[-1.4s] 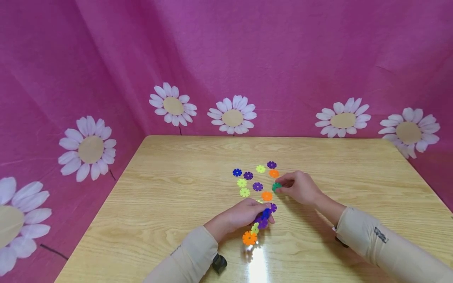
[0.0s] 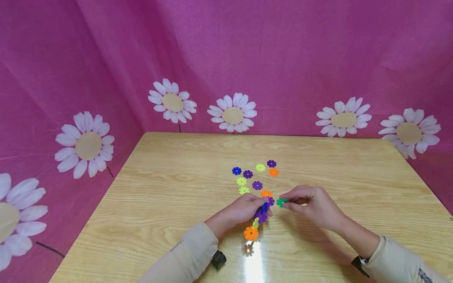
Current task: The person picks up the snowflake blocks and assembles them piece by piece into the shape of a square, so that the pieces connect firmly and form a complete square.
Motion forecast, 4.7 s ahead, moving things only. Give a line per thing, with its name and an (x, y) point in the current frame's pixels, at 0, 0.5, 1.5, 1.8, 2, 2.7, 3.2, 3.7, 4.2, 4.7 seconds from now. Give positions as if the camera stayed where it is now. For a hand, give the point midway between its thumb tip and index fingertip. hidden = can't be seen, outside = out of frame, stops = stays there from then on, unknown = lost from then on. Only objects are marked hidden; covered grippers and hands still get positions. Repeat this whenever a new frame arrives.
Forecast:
multicolored chain of snowflake blocks: (262, 218) (264, 218) (269, 221) (270, 223) (270, 224) (269, 225) (265, 225) stops
green snowflake block: (282, 203) (277, 203) (275, 203) (275, 203) (275, 203) (275, 206) stops
right hand: (282, 200) (279, 201) (279, 200) (279, 201) (277, 200) (275, 194) (274, 195) (280, 190) (276, 192) (269, 193)

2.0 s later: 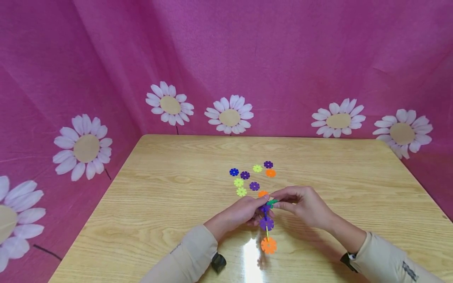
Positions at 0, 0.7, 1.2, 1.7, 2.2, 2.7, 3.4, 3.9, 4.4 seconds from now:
orange snowflake block: (263, 193) (263, 193) (263, 193) (263, 193) (263, 193) (263, 193) (264, 195) (263, 194) (271, 196)
right hand: (274, 200) (272, 194) (270, 195) (276, 190) (272, 192) (265, 193) (265, 196) (265, 194) (274, 195)

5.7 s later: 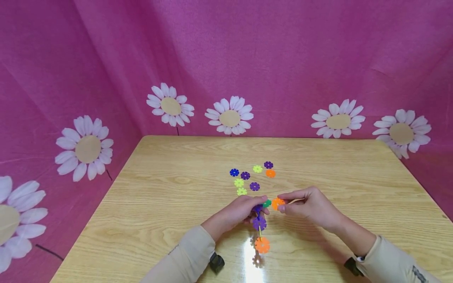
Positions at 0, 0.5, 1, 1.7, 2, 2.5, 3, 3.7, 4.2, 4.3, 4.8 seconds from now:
green snowflake block: (267, 204) (267, 207) (266, 208) (267, 207) (267, 208) (264, 209) (262, 207) (260, 207) stops
orange snowflake block: (277, 204) (277, 207) (275, 209) (276, 207) (276, 207) (273, 207) (271, 206) (268, 206) stops
right hand: (280, 201) (279, 202) (277, 203) (277, 201) (276, 202) (274, 202) (278, 185) (273, 175) stops

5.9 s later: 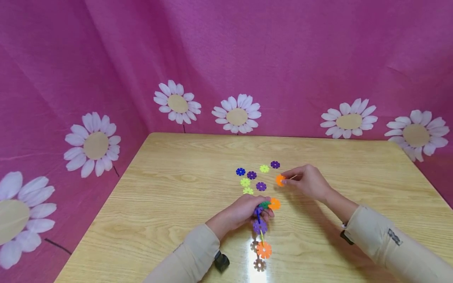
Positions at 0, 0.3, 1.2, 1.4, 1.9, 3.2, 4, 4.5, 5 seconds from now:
multicolored chain of snowflake blocks: (260, 226) (261, 225) (260, 223) (260, 224) (260, 227) (253, 228) (258, 229) (258, 238) (255, 243)
green snowflake block: (265, 205) (264, 204) (262, 202) (263, 203) (265, 205) (262, 207) (263, 207) (261, 214) (257, 218)
orange snowflake block: (274, 204) (274, 202) (272, 201) (274, 201) (276, 204) (272, 208) (274, 206) (270, 212) (265, 216)
orange snowflake block: (280, 180) (282, 183) (283, 195) (285, 198) (286, 201) (282, 205) (283, 204) (278, 210) (275, 214)
left hand: (273, 204) (272, 203) (271, 201) (271, 202) (274, 204) (273, 204) (274, 203) (278, 208) (279, 211)
right hand: (283, 178) (285, 182) (285, 193) (286, 195) (289, 198) (285, 203) (286, 201) (282, 205) (279, 209)

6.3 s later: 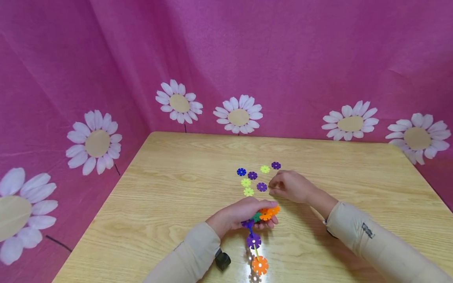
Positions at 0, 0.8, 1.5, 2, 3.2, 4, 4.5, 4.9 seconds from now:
purple snowflake block: (262, 187) (261, 187) (264, 188) (273, 190) (283, 200) (281, 202) stops
right hand: (270, 188) (264, 186) (267, 186) (277, 186) (288, 197) (285, 198) (283, 199) (281, 198)

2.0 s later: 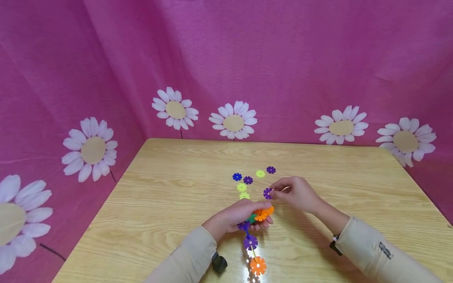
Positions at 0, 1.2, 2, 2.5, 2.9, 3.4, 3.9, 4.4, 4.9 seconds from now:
multicolored chain of snowflake blocks: (251, 242) (250, 241) (250, 242) (247, 243) (247, 242) (264, 243) (265, 246) (261, 246) (254, 243)
green snowflake block: (252, 219) (251, 216) (252, 218) (250, 220) (250, 219) (259, 227) (258, 231) (254, 231) (247, 228)
orange snowflake block: (269, 211) (268, 209) (267, 211) (266, 212) (265, 212) (269, 211) (267, 214) (262, 213) (257, 210)
purple snowflake block: (268, 193) (278, 203) (277, 205) (275, 206) (274, 205) (274, 205) (274, 209) (269, 209) (262, 206)
right hand: (272, 190) (283, 200) (280, 201) (278, 202) (276, 201) (276, 199) (273, 201) (268, 195) (254, 205)

